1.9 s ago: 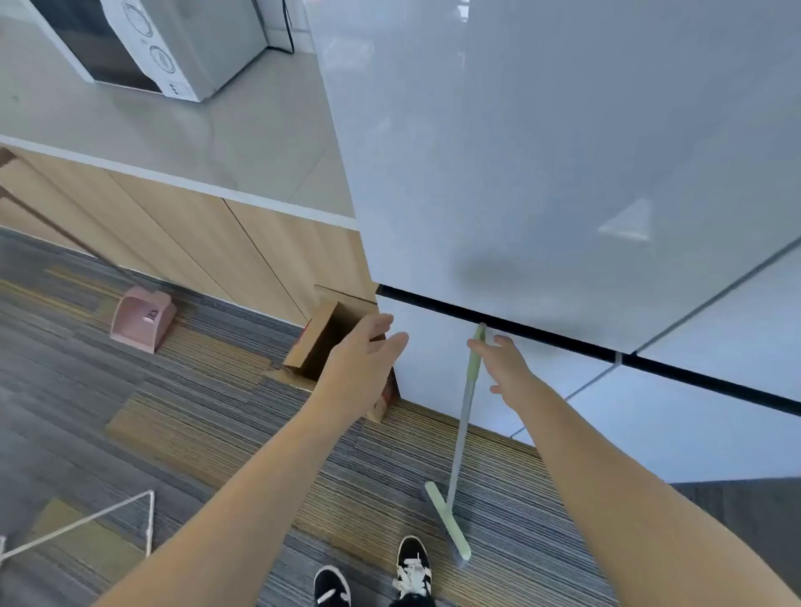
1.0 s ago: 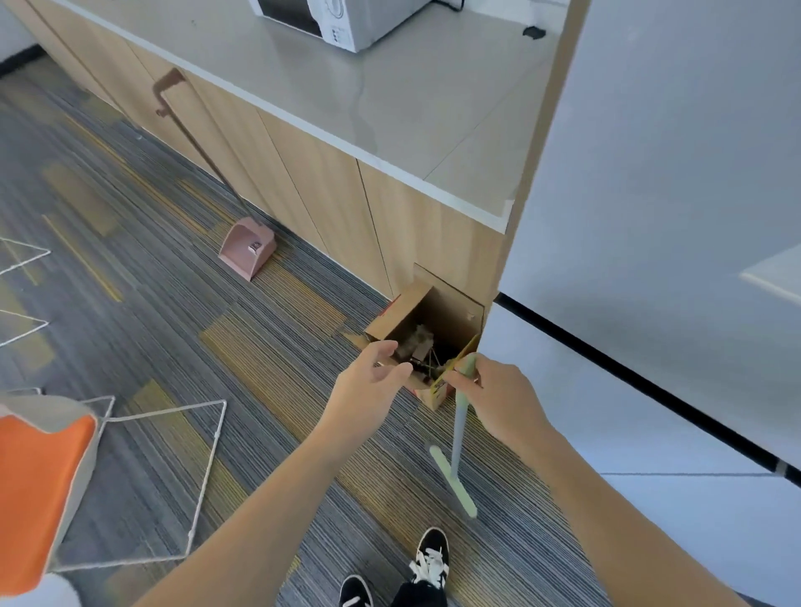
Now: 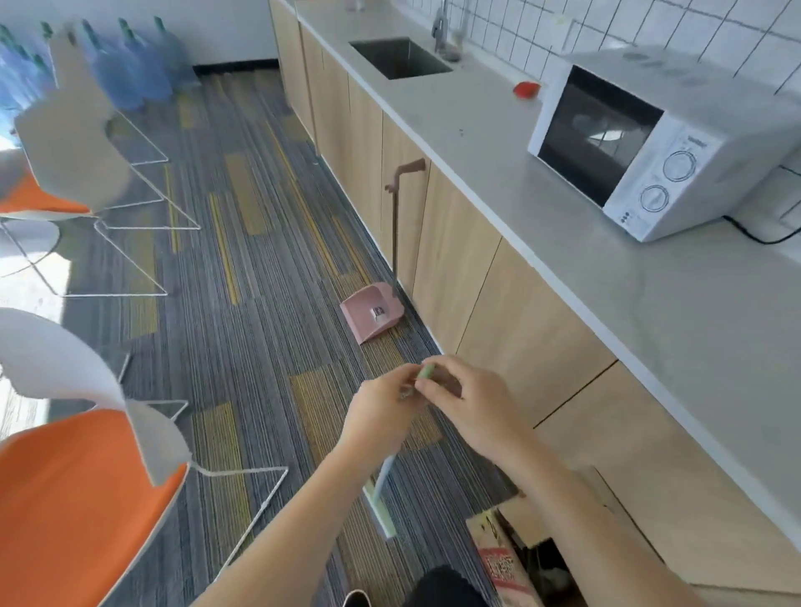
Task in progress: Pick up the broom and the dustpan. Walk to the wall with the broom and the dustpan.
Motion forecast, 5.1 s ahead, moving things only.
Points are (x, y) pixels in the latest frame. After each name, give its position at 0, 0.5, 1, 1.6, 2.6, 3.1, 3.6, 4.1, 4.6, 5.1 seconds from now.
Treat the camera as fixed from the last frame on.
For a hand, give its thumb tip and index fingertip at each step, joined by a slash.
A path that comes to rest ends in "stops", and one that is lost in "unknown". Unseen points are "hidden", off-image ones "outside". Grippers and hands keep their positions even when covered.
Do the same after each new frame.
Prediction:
green and grey broom: (386, 467) (375, 219) (342, 141) (340, 119) (239, 50) (204, 23) outside outside outside outside
pink long-handled dustpan: (373, 312) (373, 312) (373, 312) (368, 201) (298, 142) (260, 106) (242, 81) (213, 46) (197, 18) outside
left hand: (423, 391)/(431, 373) (367, 246)/(369, 235) (343, 184)/(346, 176) (324, 148)/(332, 139) (240, 79)/(235, 76) (198, 41)/(195, 37) (172, 9)/(169, 2) outside outside outside
right hand: (420, 381)/(418, 370) (395, 219)/(391, 221) (386, 162)/(385, 168) (400, 164)/(397, 164) (331, 123)/(337, 125) (290, 96)/(293, 94) (264, 75)/(265, 70) (237, 41)/(236, 35) (215, 15)/(216, 10) outside

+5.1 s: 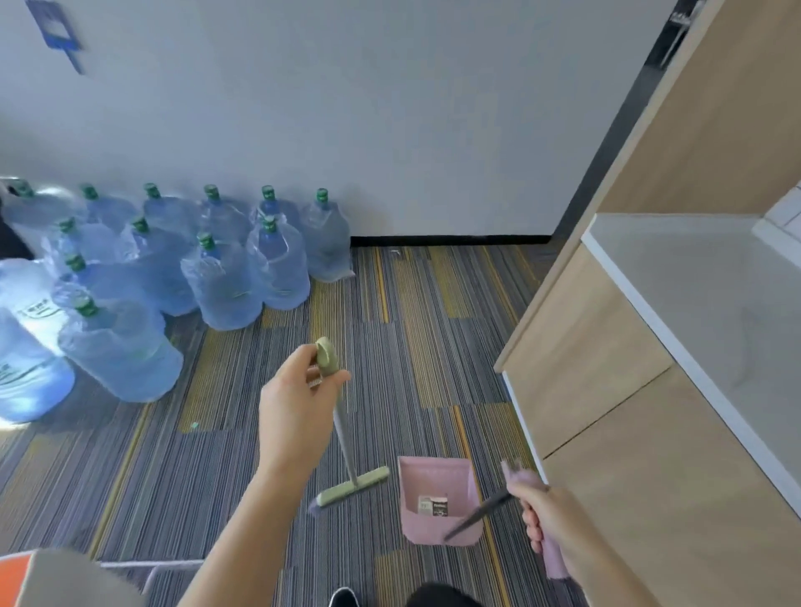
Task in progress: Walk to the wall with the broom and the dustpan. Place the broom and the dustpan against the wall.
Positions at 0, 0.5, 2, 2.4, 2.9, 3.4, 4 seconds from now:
green and grey broom: (340, 436) (361, 232) (443, 102) (437, 116) stops
pink long-handled dustpan: (439, 501) (422, 319) (475, 154) (470, 146) (463, 147) (461, 153) (461, 155)
left hand: (343, 370)/(334, 374) (360, 205)/(360, 198) (440, 92)/(442, 86) (436, 107)/(438, 103) (436, 108)/(438, 105) (427, 108)/(428, 106) (428, 109)/(424, 106)
right hand: (506, 492)/(527, 519) (469, 320)/(477, 328) (496, 155)/(501, 152) (490, 144)/(495, 143) (492, 134)/(495, 136) stops

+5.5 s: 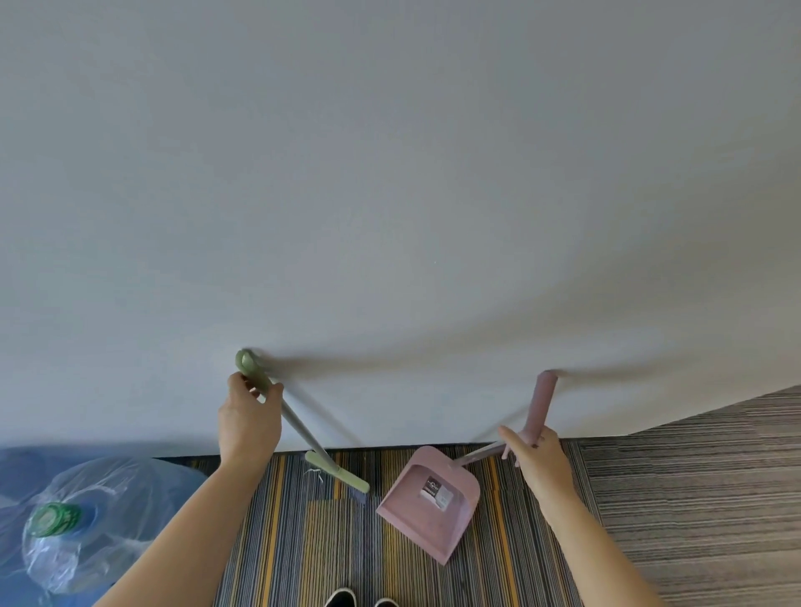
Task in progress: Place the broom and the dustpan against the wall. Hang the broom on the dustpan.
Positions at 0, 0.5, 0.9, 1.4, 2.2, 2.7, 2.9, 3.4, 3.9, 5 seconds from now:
green and grey broom: (297, 423) (292, 425) (281, 427) (304, 427) (355, 462) (367, 450) (364, 449) (366, 451) (365, 466) (519, 515)
left hand: (275, 382)/(265, 383) (266, 387)/(251, 386) (258, 394)/(238, 390) (283, 392)/(279, 386) (365, 378)/(354, 385) (366, 396)/(356, 402) (366, 399)/(345, 385) (371, 404)/(334, 383) (370, 429)/(361, 420) (526, 498)/(516, 494)
right hand: (500, 429)/(518, 441) (509, 437)/(552, 429) (504, 447)/(546, 442) (504, 424)/(554, 412) (515, 433)/(540, 417) (510, 441)/(539, 425) (510, 442)/(539, 424) (524, 434)/(562, 415) (544, 486)/(574, 471) (545, 462)/(550, 467)

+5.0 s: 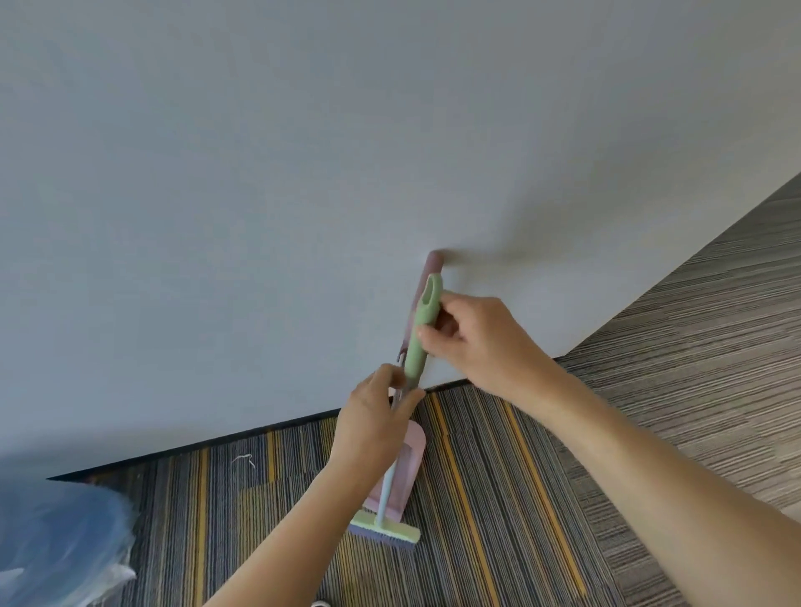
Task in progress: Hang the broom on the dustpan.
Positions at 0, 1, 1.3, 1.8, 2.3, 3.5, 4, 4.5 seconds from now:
green and grey broom: (400, 400) (402, 366) (405, 365) (404, 366) (403, 371) (292, 428) (243, 426) (239, 422)
pink long-handled dustpan: (400, 473) (400, 473) (400, 473) (400, 473) (400, 473) (301, 534) (258, 524) (256, 512)
left hand: (418, 389)/(408, 387) (398, 384)/(403, 379) (399, 384)/(406, 378) (396, 386)/(402, 385) (416, 381)/(402, 352) (317, 414)/(319, 405) (269, 405)/(265, 400) (262, 407)/(270, 386)
right hand: (417, 326)/(426, 333) (422, 284)/(424, 282) (421, 286)/(421, 284) (417, 294)/(412, 292) (418, 319)/(439, 275) (261, 401)/(283, 405) (213, 406)/(235, 409) (211, 403)/(229, 404)

